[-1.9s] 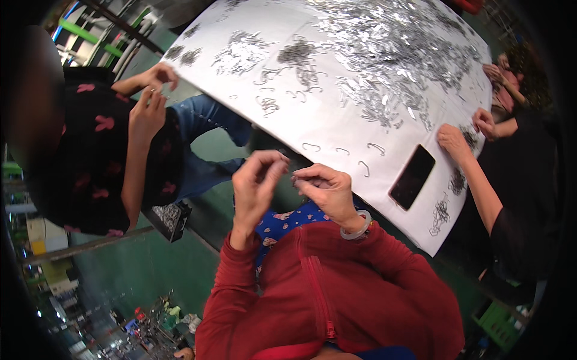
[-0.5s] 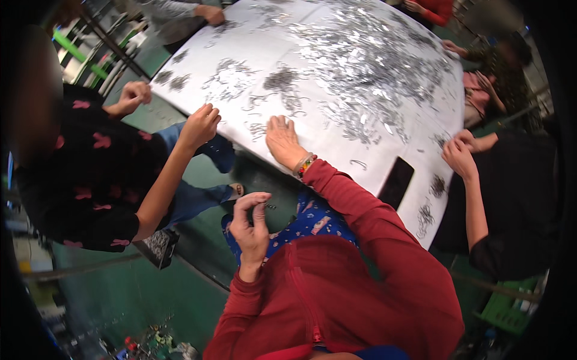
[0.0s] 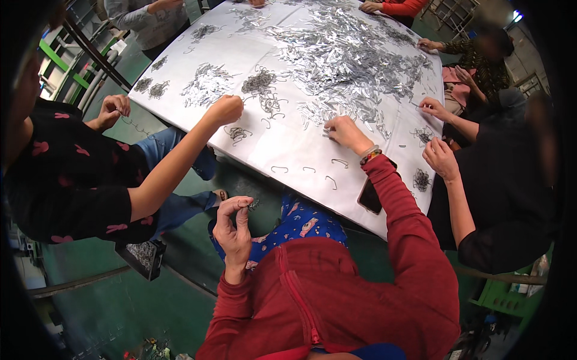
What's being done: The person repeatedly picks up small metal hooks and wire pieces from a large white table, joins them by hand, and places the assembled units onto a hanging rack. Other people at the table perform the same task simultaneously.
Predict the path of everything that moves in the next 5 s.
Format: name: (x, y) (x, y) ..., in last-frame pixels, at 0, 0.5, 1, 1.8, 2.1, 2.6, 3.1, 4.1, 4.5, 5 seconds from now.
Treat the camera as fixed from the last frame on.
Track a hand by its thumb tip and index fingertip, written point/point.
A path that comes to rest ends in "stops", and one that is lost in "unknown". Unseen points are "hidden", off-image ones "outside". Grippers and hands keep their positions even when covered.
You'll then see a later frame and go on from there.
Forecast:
chain of metal hooks and links: (253, 204) (260, 206) (267, 189) (258, 188) (255, 197) (243, 182) (250, 194) (253, 193) (254, 201) (255, 190)
left hand: (244, 206)/(243, 204) (241, 204)/(243, 200) (266, 199)/(265, 195) (231, 174)/(227, 165) (226, 123)/(225, 118) (234, 169)/(234, 169) (243, 186)/(245, 184) (228, 198)/(228, 198) (225, 199)/(227, 198) (227, 186)/(228, 181)
right hand: (333, 131)/(326, 127) (331, 130)/(322, 124) (271, 188)/(262, 170) (260, 190)/(255, 181) (257, 197)/(251, 190) (251, 196)/(245, 188) (253, 190)/(244, 176) (371, 113)/(365, 102) (361, 124)/(357, 121) (344, 111)/(341, 105)

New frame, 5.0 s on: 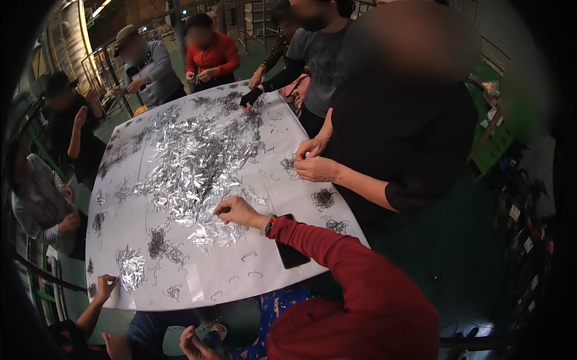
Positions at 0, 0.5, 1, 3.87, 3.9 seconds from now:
chain of metal hooks and links: (209, 323) (213, 324) (195, 324) (193, 336) (193, 336)
right hand: (221, 217)/(216, 213) (191, 294)/(178, 287) (197, 323)/(180, 313) (199, 334)/(191, 332) (199, 333)/(191, 331)

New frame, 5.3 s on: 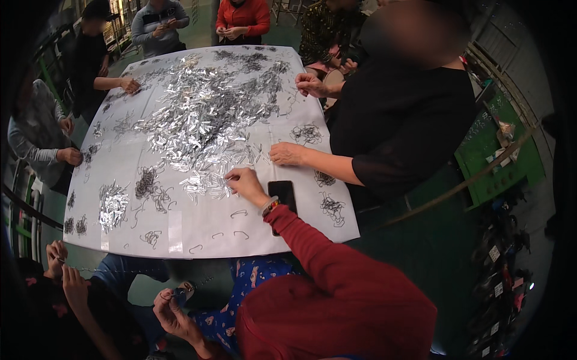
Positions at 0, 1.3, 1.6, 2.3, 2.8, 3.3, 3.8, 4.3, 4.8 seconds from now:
chain of metal hooks and links: (197, 285) (191, 296) (197, 305) (194, 312) (203, 325) (211, 328) (207, 326) (195, 299) (184, 282)
curved wire hook: hidden hidden hidden (167, 217) (183, 220) (205, 235) (238, 213) stops
left hand: (169, 299)/(168, 297) (162, 271)/(157, 265) (166, 211)/(161, 215) (166, 213)/(164, 214) (177, 224)/(178, 221) (197, 238)/(198, 235) (201, 214)/(197, 214) (171, 213)/(169, 213) (140, 237)/(137, 233)
right hand: (228, 184)/(224, 180) (198, 297)/(190, 293) (205, 303)/(195, 301) (204, 308)/(193, 307) (207, 316)/(197, 315) (212, 323)/(201, 322) (213, 317)/(203, 316) (199, 297)/(189, 295) (182, 268)/(174, 266)

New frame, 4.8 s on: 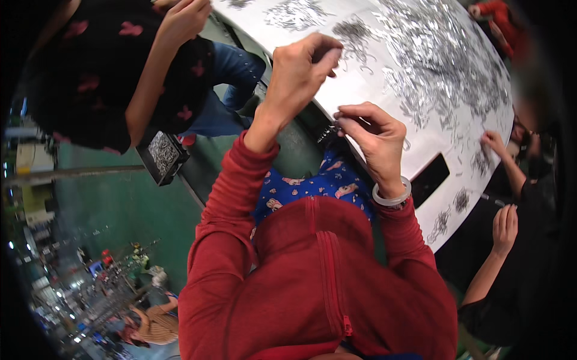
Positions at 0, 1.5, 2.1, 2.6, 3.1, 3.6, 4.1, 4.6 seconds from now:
chain of metal hooks and links: (327, 132) (333, 139) (317, 123) (318, 121) (320, 127) (337, 108) (342, 89) (336, 119)
dark wire hook: hidden hidden hidden hidden hidden (338, 39) (347, 73) hidden
left hand: (336, 56)/(335, 50) (307, 128)/(308, 125) (298, 114)/(302, 110) (312, 130)/(311, 124) (336, 60)/(341, 59) (336, 43)/(334, 41) (339, 82)/(335, 75) (328, 85)/(327, 78)
right hand: (342, 122)/(338, 111) (412, 119)/(411, 116) (328, 106)/(324, 96) (326, 121)/(327, 111) (326, 120)/(322, 112) (348, 96)/(345, 87) (349, 85)/(348, 76) (335, 90)/(335, 79)

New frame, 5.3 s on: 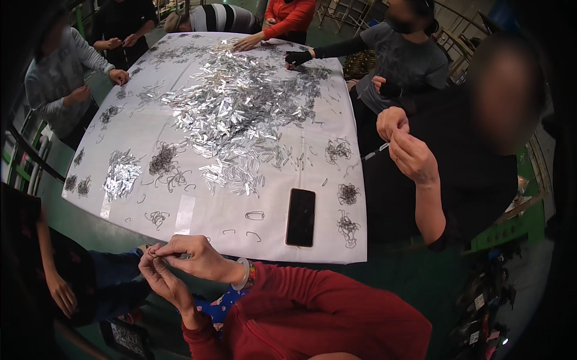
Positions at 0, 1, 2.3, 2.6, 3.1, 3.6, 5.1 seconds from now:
chain of metal hooks and links: (155, 255) (179, 267) (189, 276) (196, 307) (187, 299) (177, 262) outside
flat silver metal link: hidden (251, 192) (177, 267) hidden hidden hidden hidden
left hand: (155, 258)/(154, 251) (150, 272)/(146, 267) (179, 274)/(174, 272) (169, 220)/(170, 218) (179, 192)/(178, 190) (177, 277)/(176, 278) unknown
right hand: (169, 259)/(157, 249) (260, 185)/(256, 184) (179, 267)/(173, 261) (193, 287)/(184, 283) (192, 291)/(183, 287) (188, 275)/(179, 270) (169, 237)/(170, 238)

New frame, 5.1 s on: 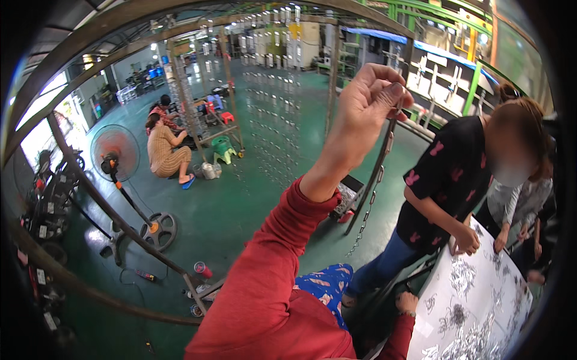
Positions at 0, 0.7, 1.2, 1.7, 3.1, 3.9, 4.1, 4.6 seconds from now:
chain of metal hooks and links: (372, 198) (240, 123) (224, 111) (231, 144) (224, 113) (233, 137) (233, 137) hidden
left hand: (402, 86)/(400, 79) (218, 34)/(220, 34) (195, 24)/(195, 23) (189, 8)/(192, 5) (209, 21)/(209, 21) (197, 17)/(196, 15) (176, 40)/(174, 37) (208, 240)/(229, 259)
right hand: (398, 299)/(396, 298) (399, 298)/(399, 297) (400, 300)/(399, 299) (406, 305)/(405, 304) (406, 307)/(404, 307) (407, 306)/(406, 305) (407, 307)/(406, 306) (405, 303)/(403, 298)

